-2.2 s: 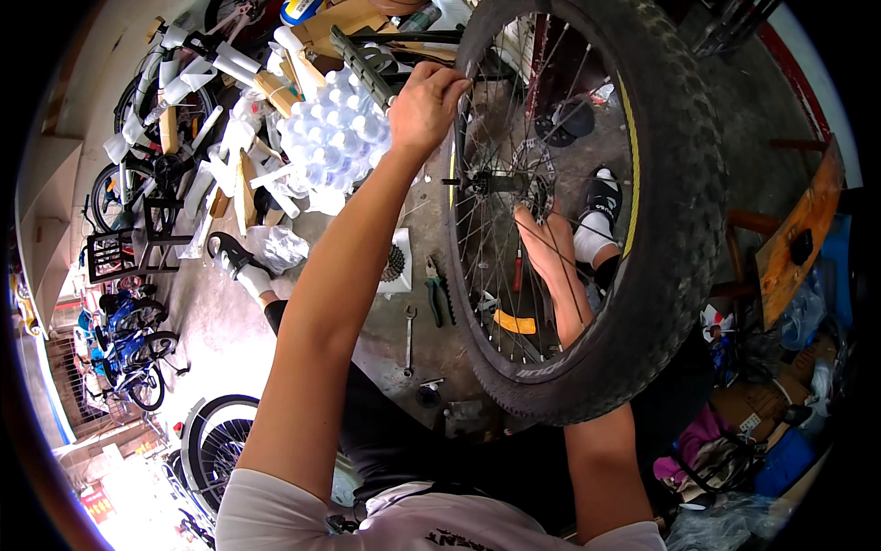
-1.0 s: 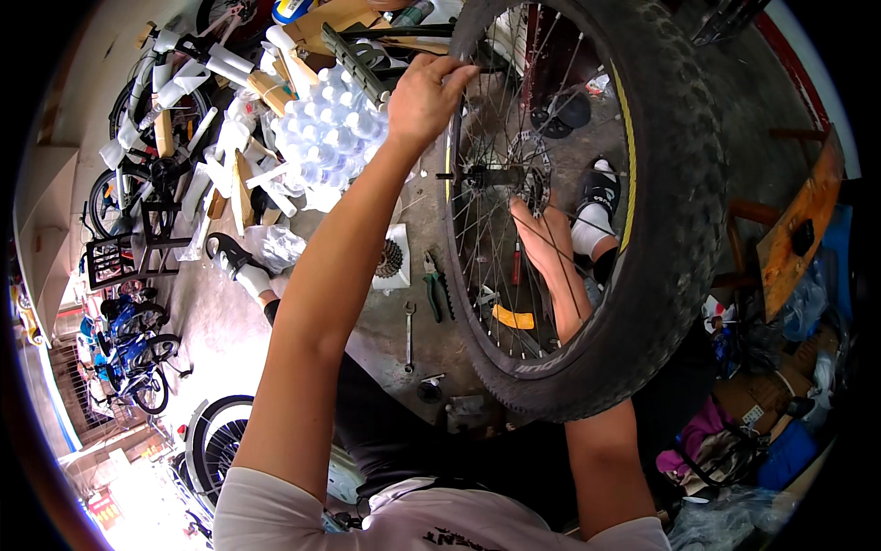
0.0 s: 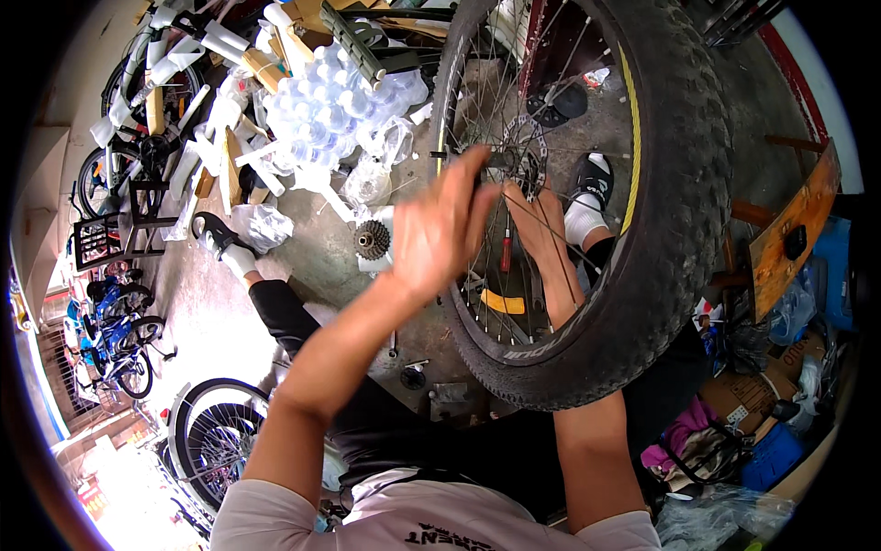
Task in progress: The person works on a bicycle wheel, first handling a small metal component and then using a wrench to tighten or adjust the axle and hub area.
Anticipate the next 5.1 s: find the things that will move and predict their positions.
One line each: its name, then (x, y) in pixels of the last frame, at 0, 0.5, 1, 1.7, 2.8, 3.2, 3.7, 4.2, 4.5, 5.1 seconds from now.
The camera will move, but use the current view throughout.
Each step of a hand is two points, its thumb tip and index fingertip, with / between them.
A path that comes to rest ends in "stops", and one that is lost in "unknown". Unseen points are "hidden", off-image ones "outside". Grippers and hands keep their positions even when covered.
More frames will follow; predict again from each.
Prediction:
steel open-end wrench: (441, 166) (431, 134) (442, 202) (430, 155) (430, 144) (430, 140) (425, 174) (458, 199) (425, 213) (437, 201)
left hand: (492, 187)/(486, 151) (420, 92)/(422, 98) (421, 202)/(436, 225) (420, 141)/(412, 147) (495, 137)/(476, 97) (429, 103)/(434, 108) (419, 168)/(421, 175) (457, 245)/(450, 212) (422, 257)/(415, 223) (437, 226)/(430, 193)

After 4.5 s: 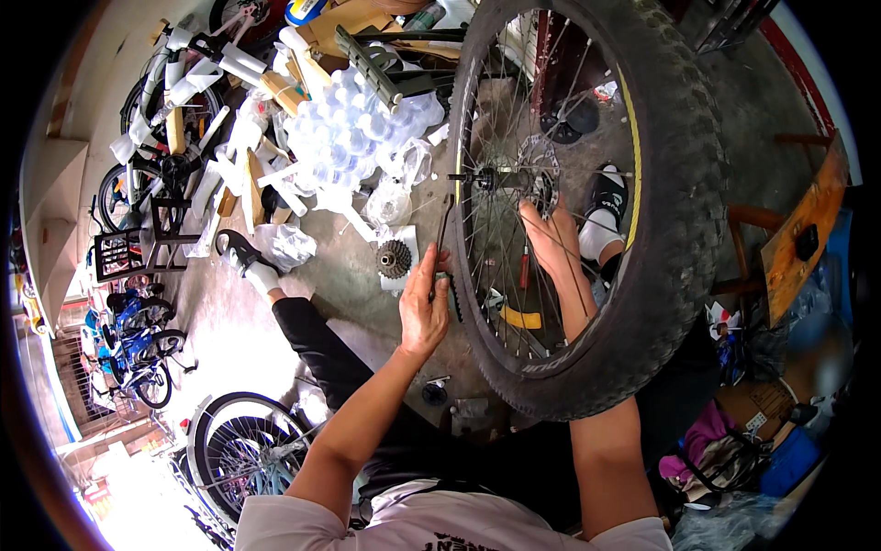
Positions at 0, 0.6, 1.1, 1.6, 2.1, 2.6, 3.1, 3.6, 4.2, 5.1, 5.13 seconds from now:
bicycle wheel with knobby tire and disc rotor: (553, 189) (560, 189) (565, 187) (565, 189) (566, 195) (558, 188) (563, 182) (577, 184) stops
steel open-end wrench: (442, 233) (454, 220) (458, 207) (460, 209) (454, 184) (450, 165) (458, 225) (461, 204) (463, 186) (474, 143) (471, 149)
left hand: (441, 276)/(433, 243) (454, 245)/(447, 213) (450, 230)/(444, 193) (462, 255)/(451, 210) (522, 189)/(507, 157) (451, 134)/(452, 153) (465, 261)/(450, 236) (522, 133)/(498, 110) (446, 183)/(452, 198) (475, 75)/(469, 78) (469, 81)/(464, 82)
right hand: (524, 206)/(538, 208) (521, 212)/(542, 207) (527, 206)/(539, 207) (532, 207)/(545, 211) (526, 208)/(536, 206) (524, 208)/(532, 207) (531, 212)/(540, 207) (540, 219)/(542, 214) (538, 213)/(543, 221) (557, 206)/(558, 224) (558, 206)/(560, 225)

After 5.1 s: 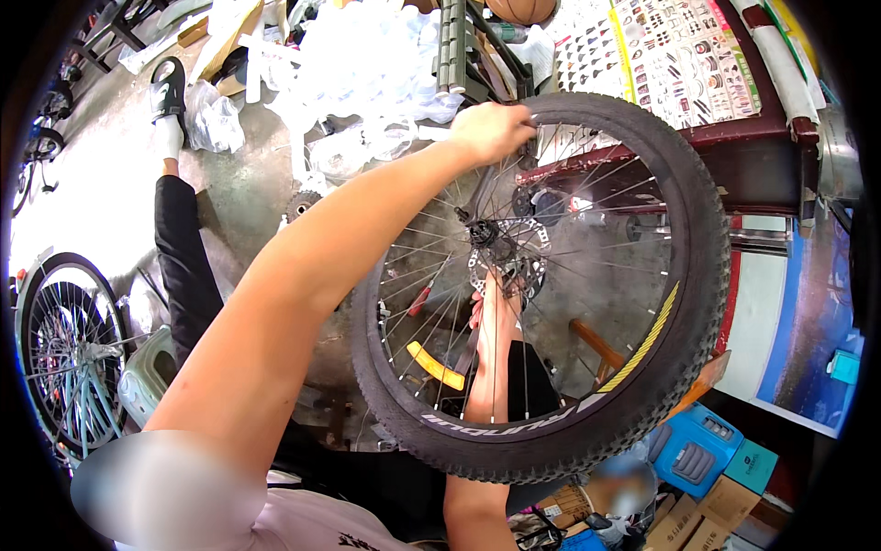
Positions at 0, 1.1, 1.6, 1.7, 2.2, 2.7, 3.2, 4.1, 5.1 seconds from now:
steel open-end wrench: (480, 183) (410, 220) (450, 236) (451, 234) (460, 247) (453, 226) (448, 211) (501, 197) (483, 187)
left hand: (534, 137)/(526, 130) (405, 236)/(423, 251) (446, 230)/(442, 253) (449, 229)/(443, 245) (447, 302)/(455, 259) (562, 200)/(574, 162) (446, 196)/(436, 205) (566, 173)/(541, 158) (565, 209)/(550, 190)
right hand: (500, 276)/(488, 289) (506, 273)/(505, 281) (513, 273)/(503, 286) (512, 273)/(502, 285) (510, 275)/(500, 283) (510, 286)/(498, 294) (500, 281)/(497, 288) stops

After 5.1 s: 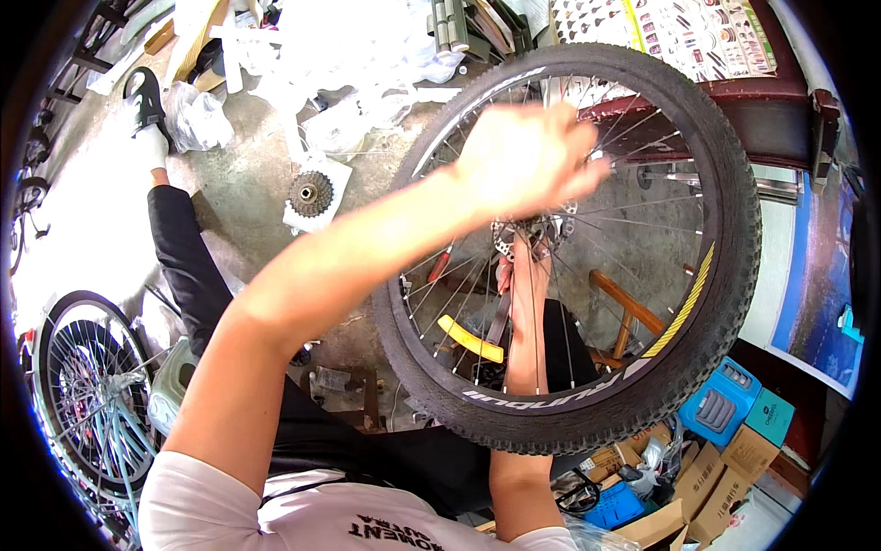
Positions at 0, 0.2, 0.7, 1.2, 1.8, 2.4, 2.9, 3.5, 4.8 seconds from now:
steel open-end wrench: (486, 145) (482, 144) (444, 210) (457, 166) (448, 182) (462, 167) (471, 156) (441, 187) (444, 161)
left hand: (582, 164)/(562, 146) (511, 80)/(498, 80) (426, 210)/(420, 241) (446, 164)/(433, 161) (439, 192)/(427, 177) (570, 184)/(556, 148) (475, 122)/(460, 122) (425, 179)/(415, 194) (433, 126)/(425, 138)
right hand: (515, 237)/(513, 244) (513, 236)/(506, 249) (516, 233)/(511, 239) (527, 239)/(504, 254) (516, 237)/(508, 249) (516, 238)/(502, 258) (514, 240)/(508, 256) (516, 242)/(502, 258) (513, 238)/(498, 249)

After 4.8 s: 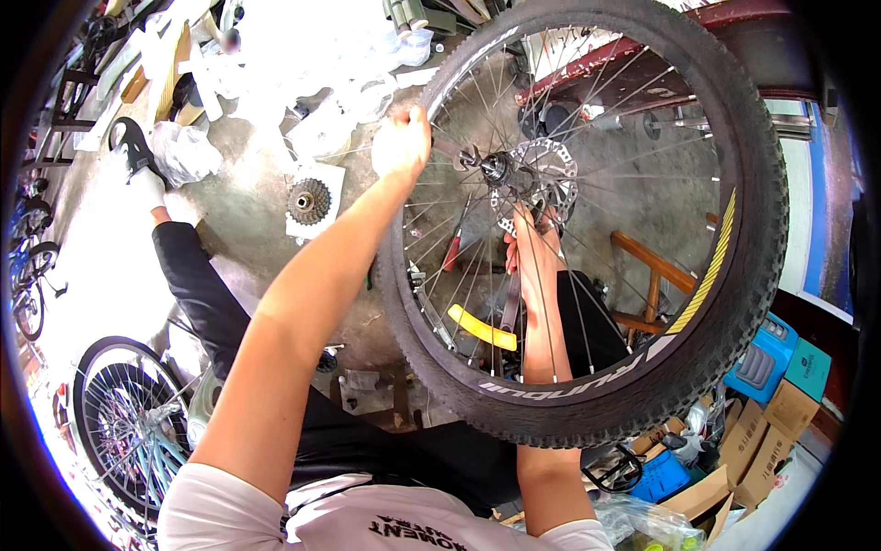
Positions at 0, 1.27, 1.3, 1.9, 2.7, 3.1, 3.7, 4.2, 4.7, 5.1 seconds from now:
steel open-end wrench: (439, 143) (435, 178) (433, 181) (474, 186) (450, 137) (444, 138) (447, 192) (438, 165) (432, 144) (440, 126)
left hand: (420, 110)/(416, 123) (414, 186)/(405, 201) (415, 198)/(406, 205) (485, 235)/(478, 194) (459, 83)/(440, 108) (439, 83)/(422, 116) (434, 251)/(414, 202) (574, 121)/(557, 98) (434, 100)/(426, 117) (467, 71)/(458, 74)
right hand: (523, 213)/(510, 226) (540, 208)/(508, 224) (537, 207)/(505, 224) (526, 208)/(508, 226) (527, 208)/(508, 235) (522, 215)/(505, 240) (516, 208)/(514, 216) (518, 210)/(508, 229) (505, 211)/(504, 213) (515, 210)/(506, 223)

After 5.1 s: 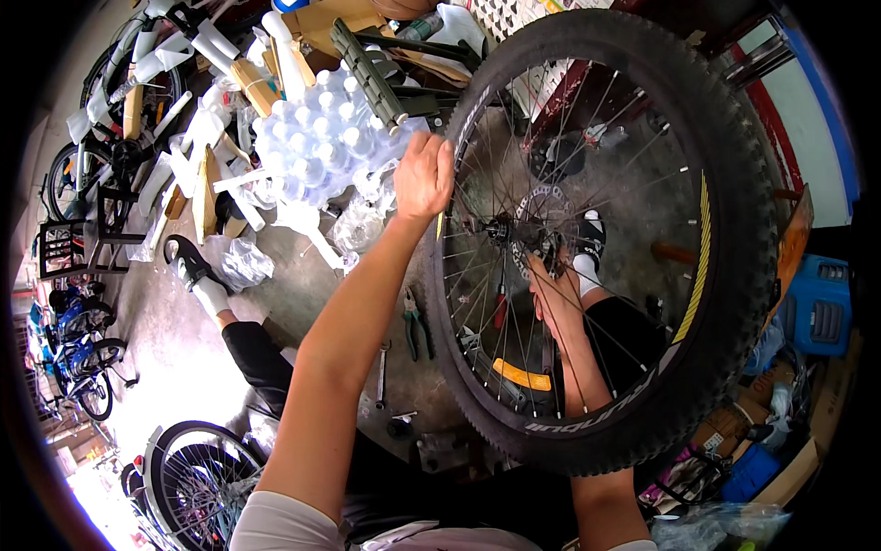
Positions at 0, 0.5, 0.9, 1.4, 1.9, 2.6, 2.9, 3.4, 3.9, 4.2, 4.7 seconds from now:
steel open-end wrench: (454, 202) (472, 202) (457, 255) (457, 229) (457, 207) (463, 264) (470, 269) (469, 271) (468, 269) (473, 270) hidden
left hand: (461, 146)/(456, 150) (472, 154)/(467, 157) (453, 283)/(438, 263) (548, 252)/(527, 221) (457, 157)/(452, 168) (450, 281)/(462, 302) (459, 291)/(478, 302) (463, 297)/(480, 305) (473, 320)/(454, 284) (477, 326)/(459, 285) (565, 181)/(538, 169)
right hand: (543, 259)/(539, 273) (538, 261)/(539, 261) (531, 262)/(534, 259) (529, 260)/(534, 253) (536, 264)/(537, 255) stops

